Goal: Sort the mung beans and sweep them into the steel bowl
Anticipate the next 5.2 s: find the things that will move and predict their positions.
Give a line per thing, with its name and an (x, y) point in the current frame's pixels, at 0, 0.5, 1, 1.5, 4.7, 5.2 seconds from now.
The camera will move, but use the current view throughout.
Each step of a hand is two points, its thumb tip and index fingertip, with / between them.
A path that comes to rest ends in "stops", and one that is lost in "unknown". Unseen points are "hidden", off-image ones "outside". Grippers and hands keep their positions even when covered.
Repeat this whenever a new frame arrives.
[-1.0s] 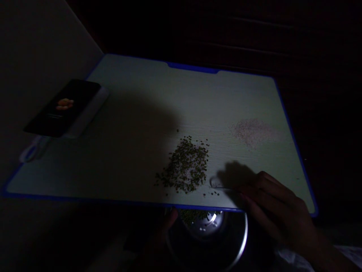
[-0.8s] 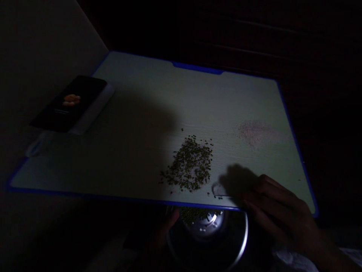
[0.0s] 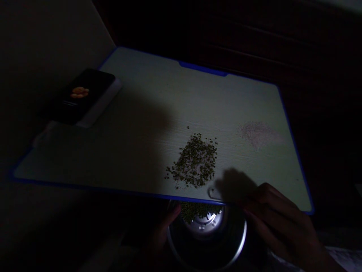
small metal spoon: (224, 199) (227, 179) (219, 191) (220, 199) (267, 200) (253, 200)
steel bowl: (207, 234) (208, 233) (207, 234) (205, 234) hidden (226, 235)
left hand: (180, 202)/(177, 190) (179, 203)/(178, 191) (179, 204)/(181, 192) (180, 207)/(184, 195) unknown
right hand: (251, 218)/(239, 206) (253, 204)/(244, 189) (247, 211)/(234, 200) (246, 219)/(234, 209) (298, 221)/(289, 208) (284, 222)/(277, 207)

